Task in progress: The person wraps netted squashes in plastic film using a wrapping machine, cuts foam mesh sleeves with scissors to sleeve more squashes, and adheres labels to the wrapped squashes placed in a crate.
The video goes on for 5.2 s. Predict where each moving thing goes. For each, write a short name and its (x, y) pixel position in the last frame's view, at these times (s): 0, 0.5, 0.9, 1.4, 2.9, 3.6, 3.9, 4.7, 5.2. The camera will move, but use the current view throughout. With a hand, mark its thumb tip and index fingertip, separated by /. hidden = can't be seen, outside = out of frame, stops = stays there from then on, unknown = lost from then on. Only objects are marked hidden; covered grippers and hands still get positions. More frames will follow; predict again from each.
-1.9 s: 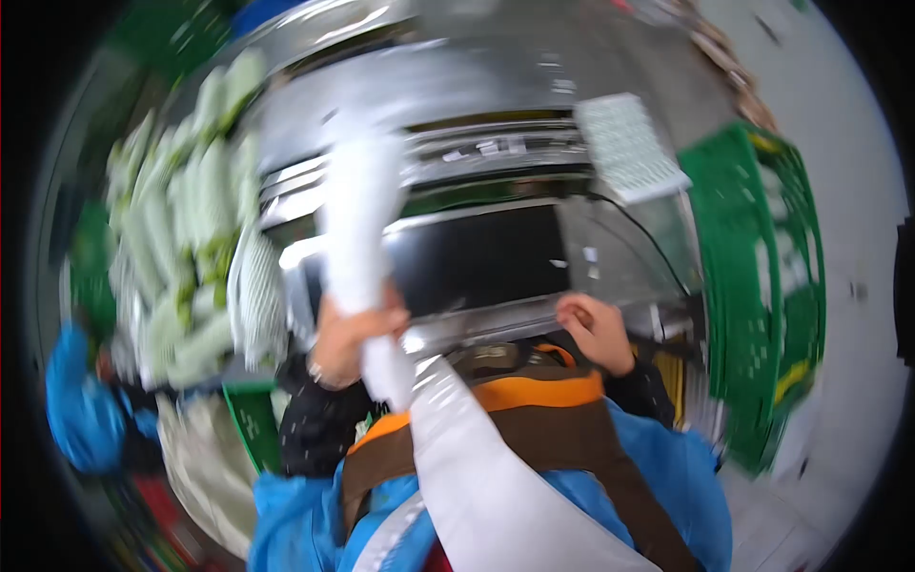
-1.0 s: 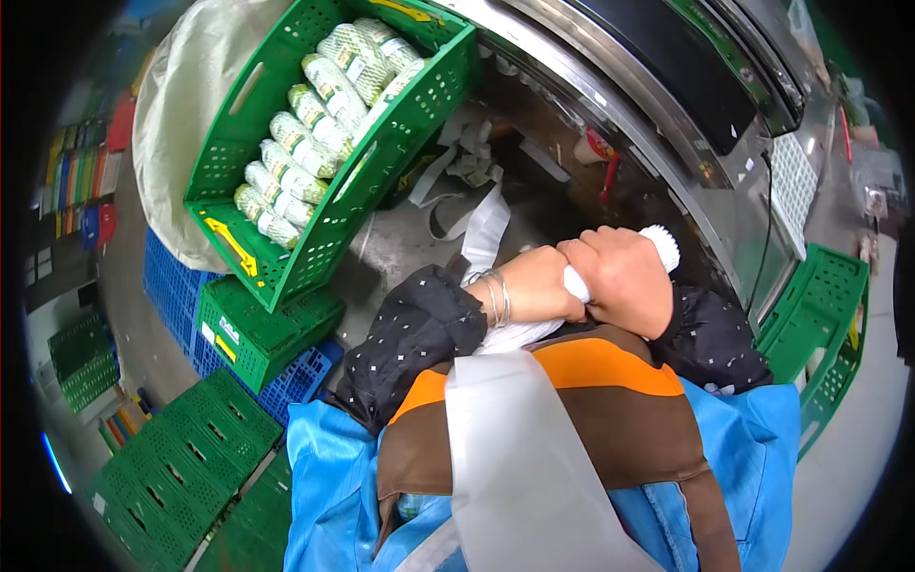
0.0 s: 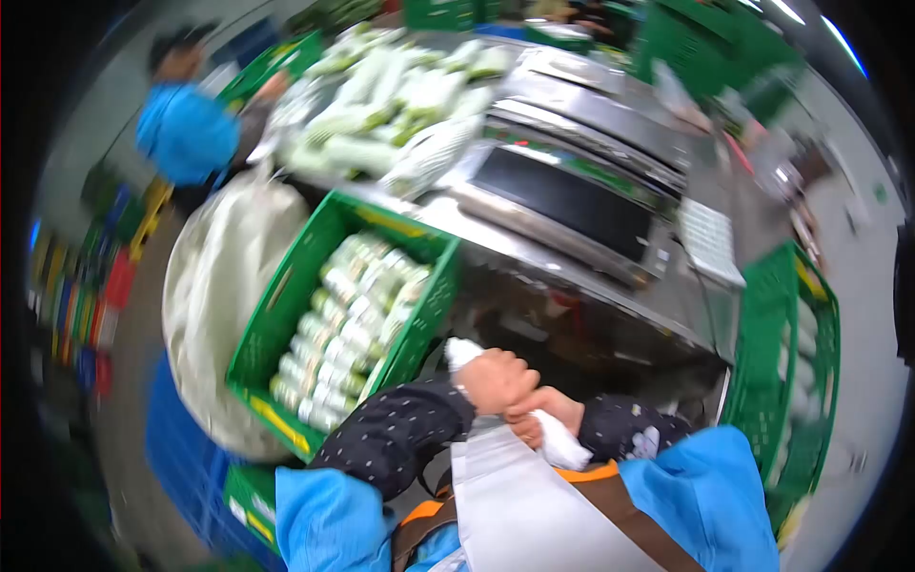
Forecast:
bundle of white foam mesh sleeves: (518, 403) (590, 370) (631, 363) (585, 319) (223, 263) (243, 260) (237, 267) (233, 298) (246, 224)
left hand: (521, 393)/(518, 384) (589, 386)/(590, 367) (629, 378)/(625, 361) (580, 328)/(577, 316) (234, 278)/(224, 284) (250, 265)/(249, 268) (246, 274)/(247, 277) (243, 301)/(247, 310) (260, 234)/(262, 237)
right hand: (513, 409)/(531, 414) (595, 391)/(594, 381) (638, 380)/(636, 373) (591, 334)/(586, 321) (300, 163)/(298, 162) (314, 225)/(307, 214) (314, 226)/(306, 213) (318, 228)/(305, 219) (294, 213)/(293, 204)

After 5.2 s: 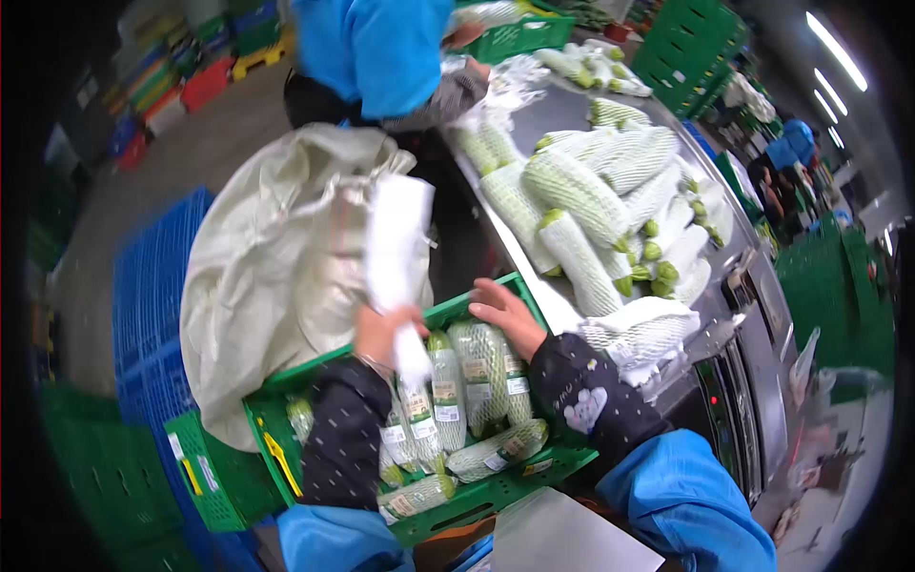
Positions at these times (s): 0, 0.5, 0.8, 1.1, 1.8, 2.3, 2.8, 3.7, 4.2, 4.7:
bundle of white foam mesh sleeves: (396, 272) (617, 389) (635, 426) (628, 428) (598, 430) (600, 433) (692, 508) outside outside hidden
left hand: (412, 313)/(411, 313) (609, 427)/(594, 380) (633, 444)/(627, 438) (628, 458)/(612, 440) (599, 464)/(593, 452) (600, 468)/(592, 464) (656, 527)/(658, 522) outside outside unknown
right hand: (477, 314)/(477, 284) (623, 377)/(612, 369) (651, 395)/(639, 383) (636, 410)/(634, 405) (594, 407)/(596, 413) (600, 414)/(592, 413) (717, 511)/(730, 504) outside outside unknown

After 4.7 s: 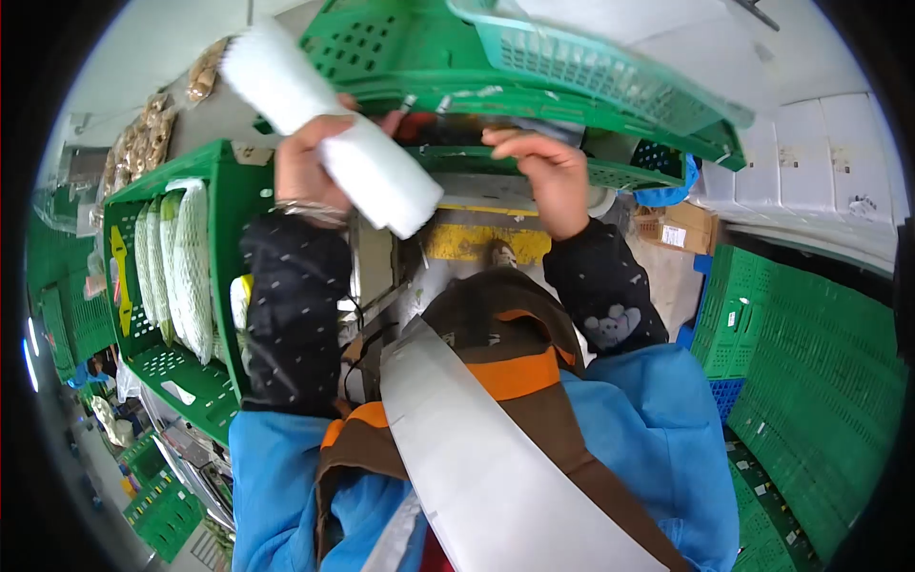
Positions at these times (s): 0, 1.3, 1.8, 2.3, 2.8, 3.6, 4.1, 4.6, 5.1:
bundle of white foam mesh sleeves: (336, 132) (211, 435) outside outside outside outside (266, 564) (270, 559) (275, 564)
red and yellow scissors: hidden (311, 561) (311, 561) (308, 549) outside (252, 550) (255, 547) (262, 550) (267, 547)
upturned green plastic crate: (465, 69) (215, 408) hidden hidden hidden hidden hidden hidden hidden
left hand: (349, 120)/(355, 101) (259, 460)/(228, 436) outside outside outside outside/(277, 568) (270, 566)/(272, 562) stops
right hand: (525, 159)/(508, 132) (410, 332)/(402, 332) (339, 547)/(338, 546) (323, 555)/(322, 553) outside (262, 562)/(254, 556) (263, 560)/(256, 551) (269, 562)/(265, 553) (273, 557)/(268, 551)

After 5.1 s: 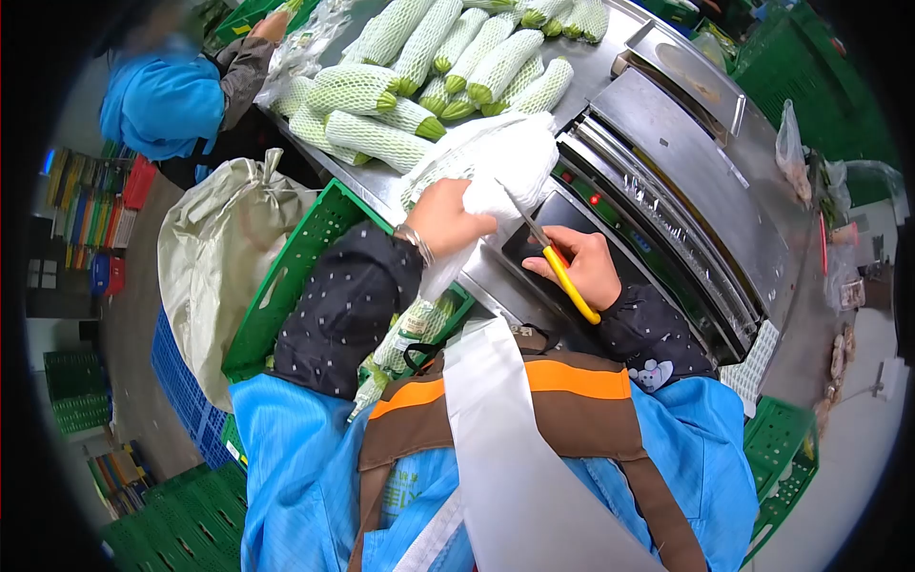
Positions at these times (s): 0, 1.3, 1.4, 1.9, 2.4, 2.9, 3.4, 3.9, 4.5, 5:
bundle of white foam mesh sleeves: (486, 200) (504, 211) (511, 212) (479, 230) (479, 220) (467, 200) (495, 221) (608, 293) (619, 345) hidden
red and yellow scissors: (549, 252) (561, 265) (561, 262) (559, 278) (540, 270) (549, 303) (659, 386) (675, 455) (719, 482) hidden
left hand: (490, 223)/(480, 206) (504, 243)/(507, 234) (507, 244)/(507, 235) (482, 253)/(475, 237) (482, 244)/(473, 233) (461, 234)/(467, 223) (469, 255)/(481, 248) (566, 316)/(569, 301) (603, 383)/(601, 392) outside
right hand: (528, 269)/(539, 244) (538, 283)/(546, 249) (535, 284)/(543, 246) (541, 292)/(543, 266) (527, 278)/(527, 256) (537, 315)/(528, 302) (663, 390)/(669, 369) (673, 457)/(691, 447) (617, 326)/(623, 312) (675, 343)/(663, 332)

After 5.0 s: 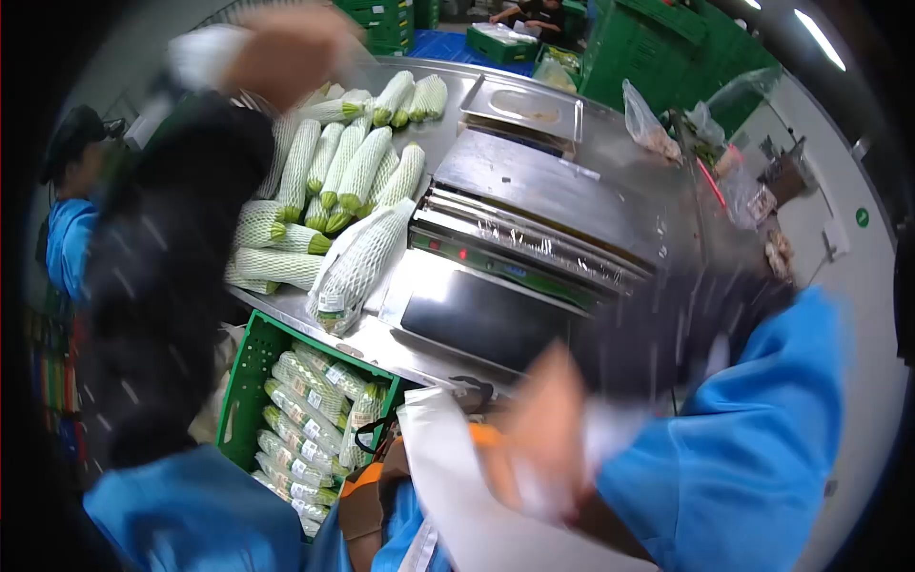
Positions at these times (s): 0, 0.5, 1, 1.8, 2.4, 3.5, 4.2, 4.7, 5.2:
bundle of white foam mesh sleeves: (229, 54) (325, 304) (362, 285) (326, 235) stops
short bunch of white foam mesh sleeves: (579, 458) (404, 214) (380, 187) stops
single white foam mesh sleeve: hidden hidden hidden (427, 299) (456, 328) (387, 317) (530, 266) (500, 203) (436, 216)
large netted green squash: (260, 222) (260, 222) (260, 222) (260, 222) (247, 224) (237, 278) (411, 300) (457, 305) (466, 299)
left hand: (368, 115)/(358, 111) (299, 265)/(302, 272) (312, 267)/(300, 246) (358, 291)/(339, 280) (255, 238)/(245, 241) (233, 291)/(211, 279) (419, 295)/(407, 246) (467, 314)/(439, 233) (481, 290)/(436, 247)
right hand: (498, 304)/(485, 301) (369, 204)/(361, 184) (329, 259)/(315, 227) (397, 260)/(396, 258) (431, 293)/(428, 286) (350, 262)/(322, 289) (457, 225)/(420, 200) (450, 211)/(440, 212) (503, 231)/(508, 197)

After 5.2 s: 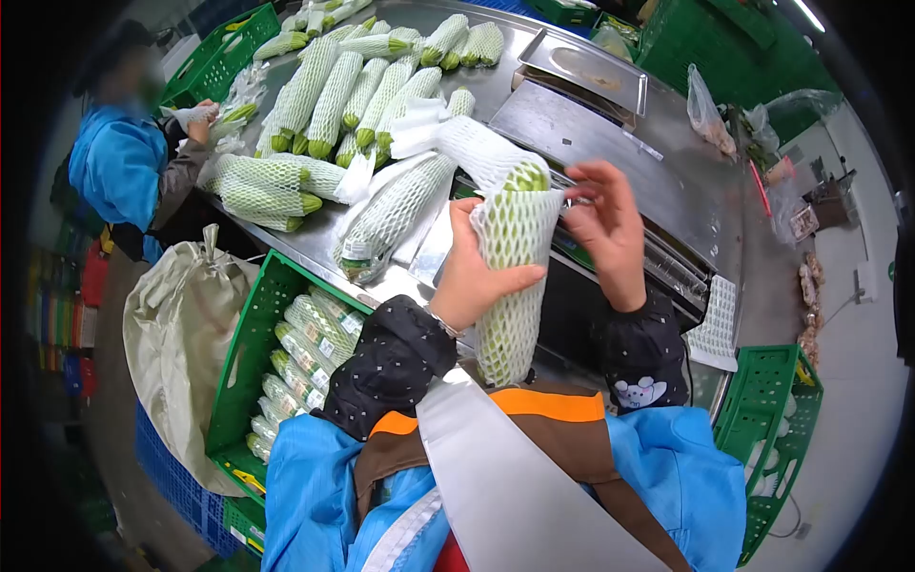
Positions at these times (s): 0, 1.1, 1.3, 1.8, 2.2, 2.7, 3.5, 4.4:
single white foam mesh sleeve: (493, 172) (536, 181) (548, 171) (479, 171) (487, 193) (481, 199) (455, 233) (448, 255)
large netted green squash: (515, 275) (498, 287) (494, 285) (496, 295) (486, 288) (482, 295) (455, 292) (447, 297)
left hand: (536, 269)/(487, 207) (495, 231)/(453, 178) (483, 231)/(459, 184) (491, 234)/(460, 186) (458, 238)/(456, 232) (455, 239)/(454, 228) (450, 285)/(446, 281) (449, 257)/(433, 232)
right hand: (573, 203)/(583, 164) (544, 192)/(537, 172) (575, 169)/(571, 164) (530, 169)/(524, 161) (524, 249)/(528, 246) (517, 237)/(521, 240) (510, 272)/(501, 258) (480, 328)/(494, 260)

